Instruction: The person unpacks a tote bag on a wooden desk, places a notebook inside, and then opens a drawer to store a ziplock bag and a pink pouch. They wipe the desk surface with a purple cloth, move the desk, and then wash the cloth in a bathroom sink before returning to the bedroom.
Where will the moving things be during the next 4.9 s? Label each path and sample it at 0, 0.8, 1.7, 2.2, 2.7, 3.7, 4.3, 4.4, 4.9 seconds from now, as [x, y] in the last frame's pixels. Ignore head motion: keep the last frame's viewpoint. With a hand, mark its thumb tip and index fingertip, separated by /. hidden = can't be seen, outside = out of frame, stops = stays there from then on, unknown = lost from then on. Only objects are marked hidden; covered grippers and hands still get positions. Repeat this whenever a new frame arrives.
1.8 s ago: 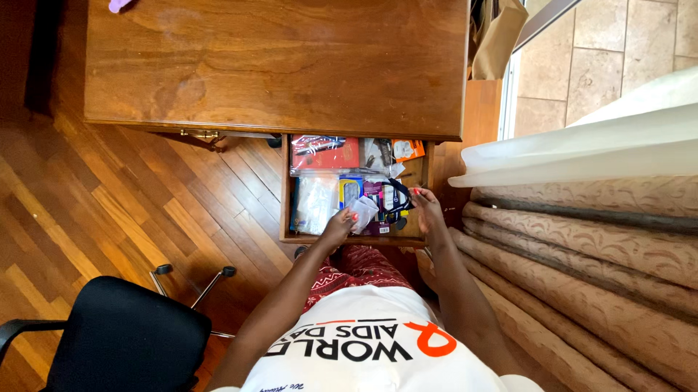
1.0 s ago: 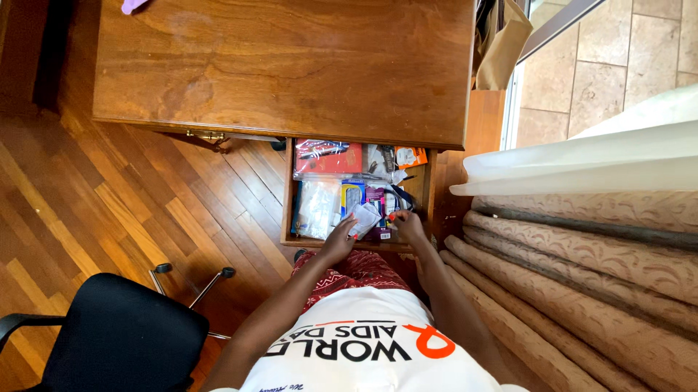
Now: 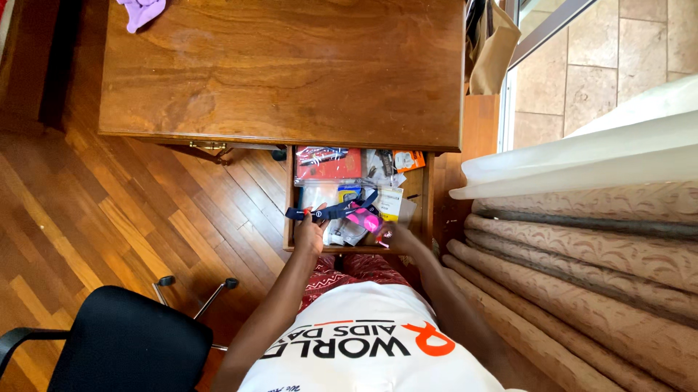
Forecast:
pink and purple polka-dot packet: [365, 219] [371, 222] [350, 188] stops
navy blue lanyard: [333, 210] [306, 191] stops
left hand: [307, 207]/[311, 205] [348, 225]/[351, 221] [349, 197]/[353, 200] [348, 194]/[355, 197] [347, 194]/[352, 198] [349, 195]/[357, 198] [335, 186]/[350, 193] [337, 186]/[352, 194] [342, 189]/[356, 194]
right hand: [381, 243]/[378, 236] [384, 223]/[380, 222] [374, 215]/[373, 208] [375, 212]/[372, 206] [375, 208]/[376, 206] [373, 205]/[373, 202] [378, 213]/[376, 210] [378, 214]/[374, 210] [373, 209]/[370, 201]

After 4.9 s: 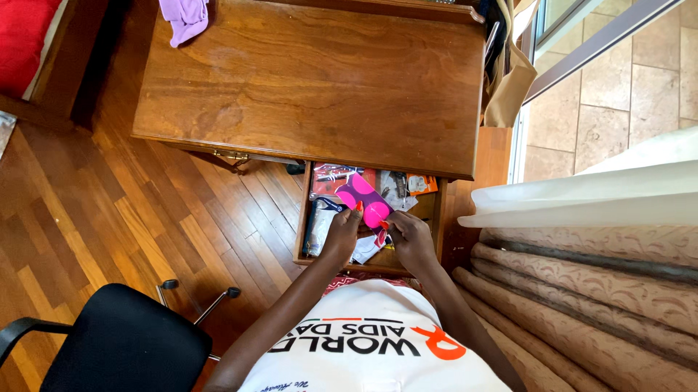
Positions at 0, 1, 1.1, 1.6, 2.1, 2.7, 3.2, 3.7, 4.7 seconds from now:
pink and purple polka-dot packet: [364, 201] [365, 205] [365, 206] [367, 207] [366, 215] stops
right hand: [389, 228]/[386, 220] [378, 226]/[383, 219] [379, 226]/[384, 221] [379, 228]/[382, 213] [373, 241]/[381, 207] [376, 244]/[372, 231] [373, 249]/[372, 237] [369, 250]/[371, 241] [373, 244]/[369, 239]

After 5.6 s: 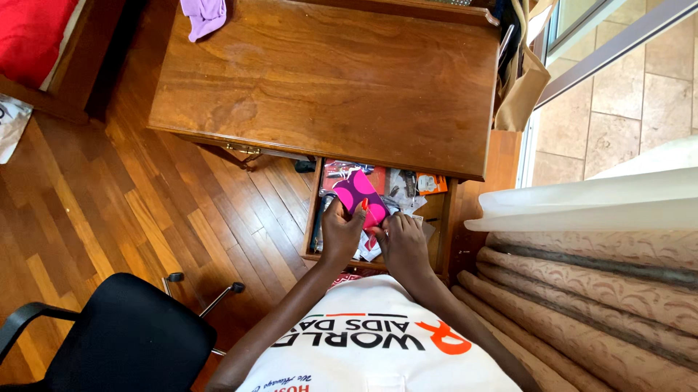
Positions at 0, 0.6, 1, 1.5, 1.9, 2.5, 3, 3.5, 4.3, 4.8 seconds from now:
pink and purple polka-dot packet: [361, 199] [364, 202] [362, 199] [369, 202] [379, 206] [382, 208] [363, 198] [359, 201] [367, 209] [403, 220]
left hand: [364, 206]/[358, 212] [360, 208]/[354, 218] [363, 208]/[359, 207] [371, 215]/[366, 219] [373, 219]/[363, 232] [378, 226]/[367, 241] [370, 215]/[370, 219] [358, 212]/[354, 214] [355, 209]/[353, 206] [314, 205]/[317, 197]
right hand: [374, 229]/[387, 228] [379, 240]/[384, 232] [378, 237]/[384, 234] [382, 230]/[387, 230] [387, 232]/[390, 233] [391, 230]/[396, 234] [385, 223]/[390, 226] [389, 225]/[388, 221] [381, 230]/[393, 207] [409, 233]/[416, 231]

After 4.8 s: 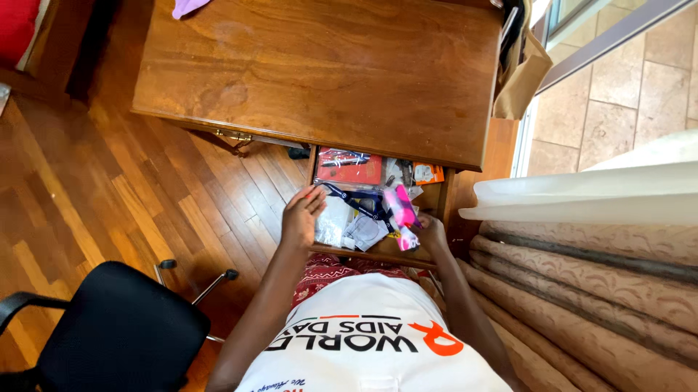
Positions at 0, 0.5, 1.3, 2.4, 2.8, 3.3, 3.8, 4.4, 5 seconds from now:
clear ziplock bag with blue seal: [333, 221] [333, 221] [333, 221] [334, 205] [329, 212] [335, 213] [338, 212] [338, 212] hidden
wooden drawer with red notebook: [377, 206] [377, 206] [377, 206] [377, 206] [377, 206] [377, 206] [377, 206] [383, 170] [391, 160]
left hand: [309, 194]/[312, 186] [302, 223]/[305, 217] [294, 236]/[298, 229] [294, 247]/[297, 242] [294, 245]/[299, 240] [295, 244]/[298, 238] [305, 236]/[310, 229] [301, 226]/[305, 222] [267, 208]/[271, 201]
right hand: [406, 223]/[413, 221] [386, 223]/[394, 206] [376, 224]/[378, 216] [362, 209]/[364, 207] [350, 242]/[333, 228] [356, 246]/[343, 237] [360, 263]/[349, 230] [377, 184]/[378, 146] [377, 142]/[375, 114]

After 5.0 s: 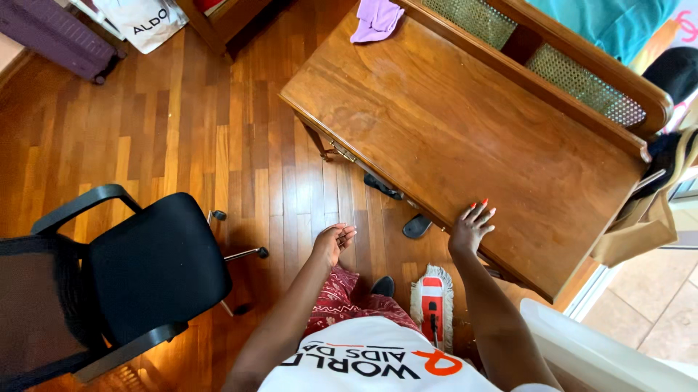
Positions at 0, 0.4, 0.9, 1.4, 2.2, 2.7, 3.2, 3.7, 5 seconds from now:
wooden drawer with papers and highlighters: [344, 151] [344, 151] [337, 145] [334, 141] [311, 175] [306, 180] [306, 180] [306, 180] [335, 143]
left hand: [338, 229]/[344, 225] [337, 191]/[342, 188] [300, 159]/[308, 158] [285, 165]/[292, 163] [276, 216]/[285, 215] [271, 223]/[278, 223] [272, 214]/[278, 212] [277, 215]/[282, 215] [327, 143]/[331, 144]
right hand: [464, 226]/[475, 201] [359, 198]/[365, 184] [341, 121]/[331, 126] [335, 118]/[333, 121] [279, 199]/[274, 203] [280, 214]/[270, 220] [286, 211]/[279, 211] [287, 213]/[281, 210] [348, 146]/[337, 143]

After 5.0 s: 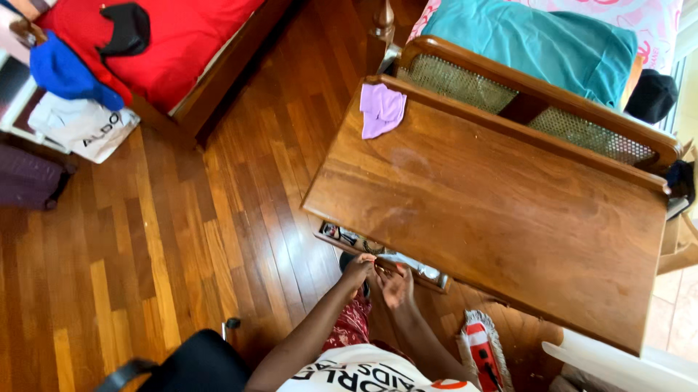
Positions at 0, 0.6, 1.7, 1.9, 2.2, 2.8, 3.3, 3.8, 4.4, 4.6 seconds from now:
purple cloth: [382, 109] [382, 109] [344, 182] [354, 154] [415, 127] [393, 166] [461, 171] [574, 195] [628, 256] [631, 299]
left hand: [375, 259]/[378, 257] [371, 192]/[372, 185] [315, 173]/[312, 165] [317, 166]/[314, 169] [320, 165]/[318, 176] [320, 167]/[318, 178] [341, 171]/[325, 160] [451, 203]/[439, 182] [472, 209]/[455, 188] [473, 208]/[455, 188]
right hand: [403, 261]/[386, 257] [410, 236]/[397, 232] [325, 176]/[316, 159] [335, 147]/[327, 129] [394, 110]/[398, 92] [370, 152]/[379, 134] [447, 157]/[455, 137] [565, 169]/[581, 158] [655, 228]/[675, 238] [669, 267]/[667, 282]

